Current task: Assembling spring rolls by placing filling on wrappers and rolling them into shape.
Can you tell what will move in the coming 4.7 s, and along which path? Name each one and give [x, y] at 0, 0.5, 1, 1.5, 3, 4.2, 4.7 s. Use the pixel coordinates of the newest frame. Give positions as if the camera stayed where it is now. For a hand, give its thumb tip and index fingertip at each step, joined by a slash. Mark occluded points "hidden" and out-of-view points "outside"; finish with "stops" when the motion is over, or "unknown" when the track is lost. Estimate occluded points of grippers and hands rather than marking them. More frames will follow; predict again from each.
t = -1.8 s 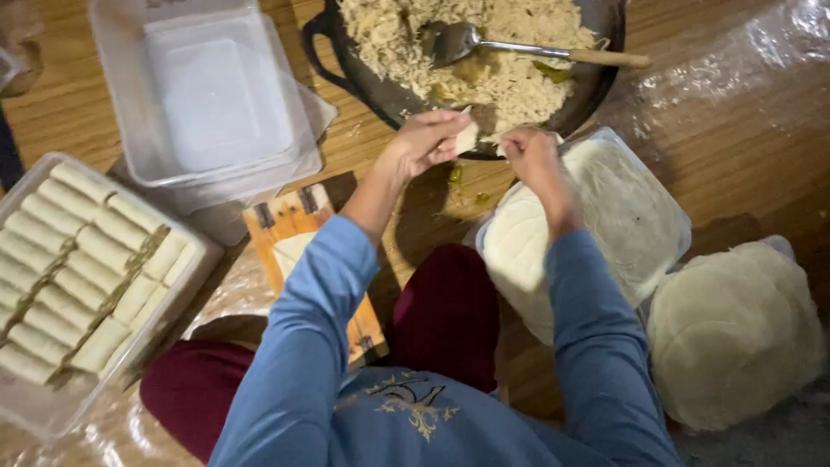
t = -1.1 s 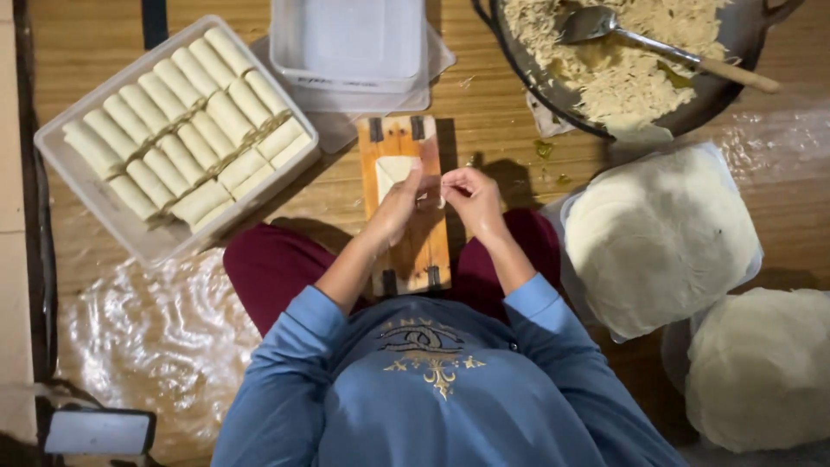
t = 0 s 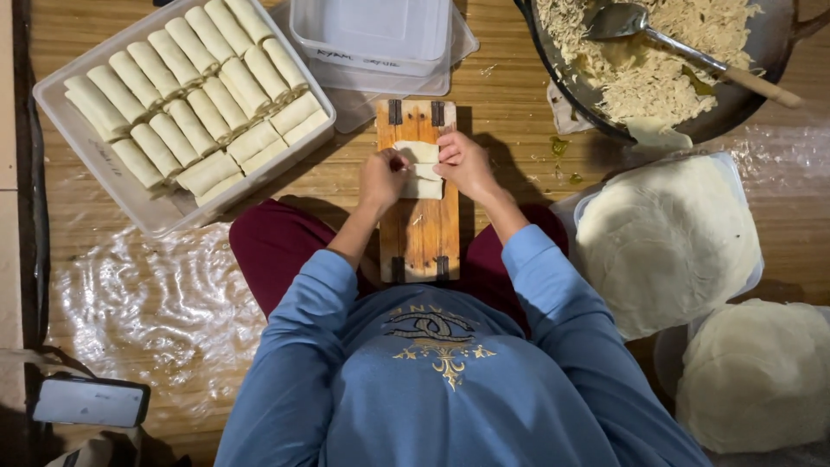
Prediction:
spring roll: [418, 170] [419, 172] [423, 172] [427, 162] [426, 150] [419, 231] [424, 224]
left hand: [408, 172]/[407, 166] [404, 174]/[402, 170] [411, 210]/[412, 191] [410, 168]/[412, 145] [420, 156]/[416, 141] [408, 223]/[400, 217] [409, 232]/[419, 210]
right hand: [437, 170]/[442, 140] [434, 176]/[438, 170] [436, 209]/[440, 189] [440, 171]/[441, 161] [435, 152]/[436, 142] [424, 227]/[428, 220] [419, 238]/[424, 213]

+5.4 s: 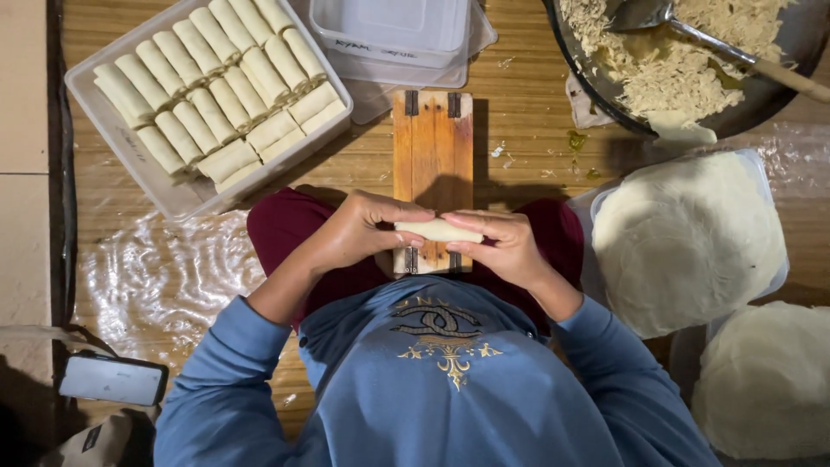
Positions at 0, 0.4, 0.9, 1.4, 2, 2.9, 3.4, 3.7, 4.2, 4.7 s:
spring roll: [438, 231] [399, 195] [363, 196] [360, 194] [336, 195] [230, 92] [229, 100] [233, 96] [234, 91] hidden
left hand: [417, 248]/[429, 217] [382, 196]/[377, 198] [346, 188]/[355, 197] [344, 187]/[351, 198] [333, 188]/[328, 188] [239, 78]/[219, 73] [238, 108]/[225, 97] [254, 113]/[239, 104] [261, 124]/[242, 103] [306, 108]/[270, 69]
right hand: [449, 247]/[450, 218] [399, 223]/[405, 186] [397, 194]/[382, 180] [396, 185]/[383, 175] [364, 217]/[364, 192] [417, 228]/[415, 213] [421, 234]/[420, 220] [422, 236]/[419, 223] [425, 241]/[423, 227] [448, 250]/[447, 235]

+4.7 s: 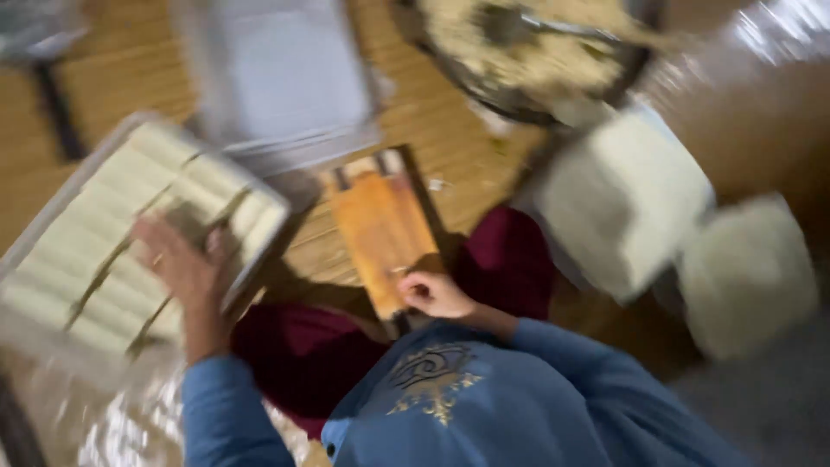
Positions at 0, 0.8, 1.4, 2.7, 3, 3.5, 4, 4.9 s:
round spring roll wrapper: hidden [717, 193] [717, 193] [685, 249] [723, 270] [743, 269] [542, 239] [414, 233]
left hand: [218, 237]/[167, 217] [560, 219]/[555, 194] [643, 255]/[632, 212] [658, 291]/[651, 286] [695, 319]/[687, 316] [712, 245]/[710, 241] [487, 210]/[479, 213] [409, 228]/[403, 225]
right hand: [409, 300]/[402, 288] [658, 224]/[658, 216] [659, 215]/[658, 212] [674, 276]/[677, 279] [717, 307]/[734, 311] [733, 258]/[743, 248] [536, 189]/[532, 195] [440, 240]/[443, 220]

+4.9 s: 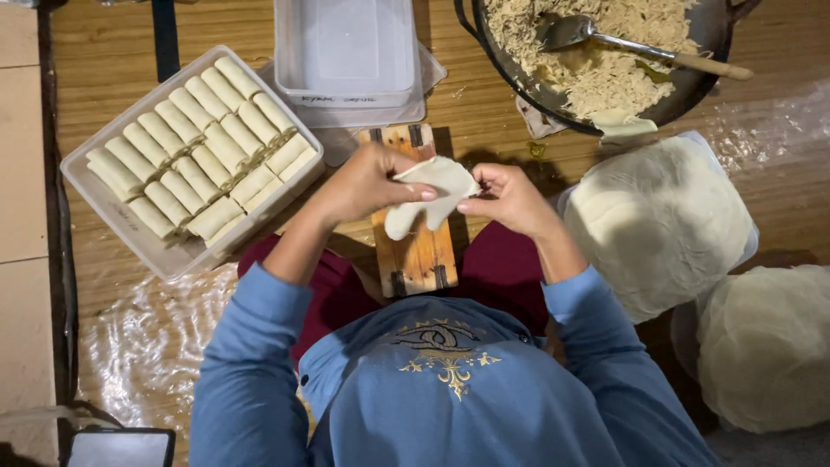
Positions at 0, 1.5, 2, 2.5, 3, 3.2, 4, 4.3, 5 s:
round spring roll wrapper: [431, 192] [400, 189] [408, 198] stops
black wok of shredded filling: [599, 32] [599, 32] [599, 32] outside outside [623, 2] [622, 10] [621, 8] [619, 36]
left hand: [429, 189]/[425, 187] [381, 230]/[380, 202] [410, 251]/[381, 208] [411, 252]/[382, 211] stops
right hand: [457, 213]/[465, 194] [435, 216]/[424, 205] [467, 184]/[463, 159] [494, 51]/[517, 40] [566, 113]/[565, 113] [626, 128]/[625, 127] [529, 91]/[526, 81] [558, 100]/[559, 107] [573, 76]/[571, 46]

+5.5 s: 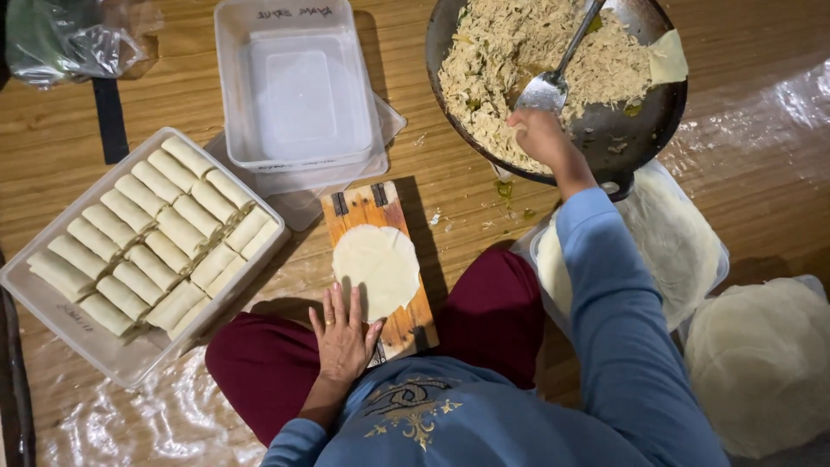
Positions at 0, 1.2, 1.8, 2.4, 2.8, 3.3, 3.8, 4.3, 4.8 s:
clump of shredded filling: [521, 130] [445, 162] [375, 294] [384, 287] [375, 291] [377, 282] [375, 284] [376, 294] [378, 293]
left hand: [381, 324]/[355, 289] [363, 314]/[343, 289] [373, 303]/[367, 292] [387, 296]/[381, 294] [373, 302]/[374, 284] [379, 301]/[375, 293] [373, 298]/[369, 295] [361, 306]/[354, 294] [371, 314]/[361, 290]
right hand: [520, 134]/[511, 124] [462, 167]/[452, 153] [389, 297]/[380, 284] [398, 288]/[393, 281] [528, 156]/[515, 153] [385, 293]/[389, 288] [387, 293]/[388, 286] [392, 291]/[384, 273] [393, 313]/[370, 274]

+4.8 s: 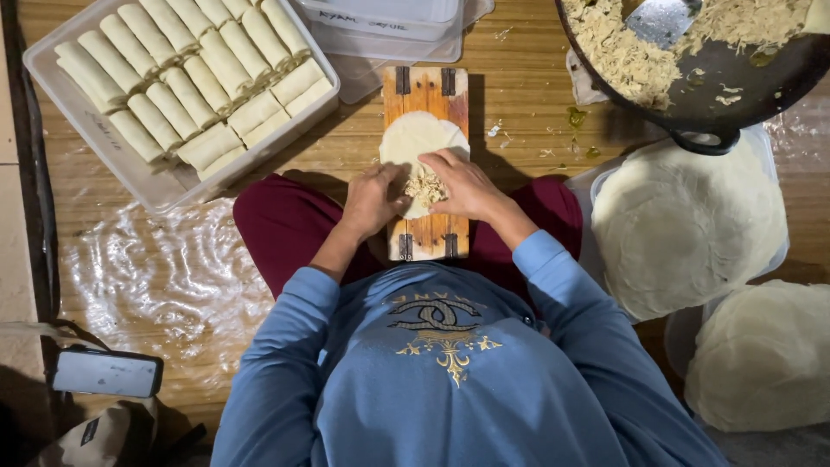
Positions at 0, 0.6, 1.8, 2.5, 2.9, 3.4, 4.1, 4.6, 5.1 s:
left hand: [410, 204]/[407, 177] [407, 207]/[408, 175] [427, 196]/[424, 187] [432, 213]/[431, 207] [423, 207]/[418, 196] [412, 185]/[410, 186] [424, 206]/[436, 171] [446, 218]/[445, 179] [448, 214]/[448, 180]
right hand: [432, 211]/[421, 163] [430, 202]/[424, 175] [450, 173]/[449, 172] [516, 168]/[512, 159] [443, 201]/[442, 196] [447, 186]/[445, 180] [445, 181]/[444, 169] [459, 170]/[463, 155] [457, 232]/[473, 208]

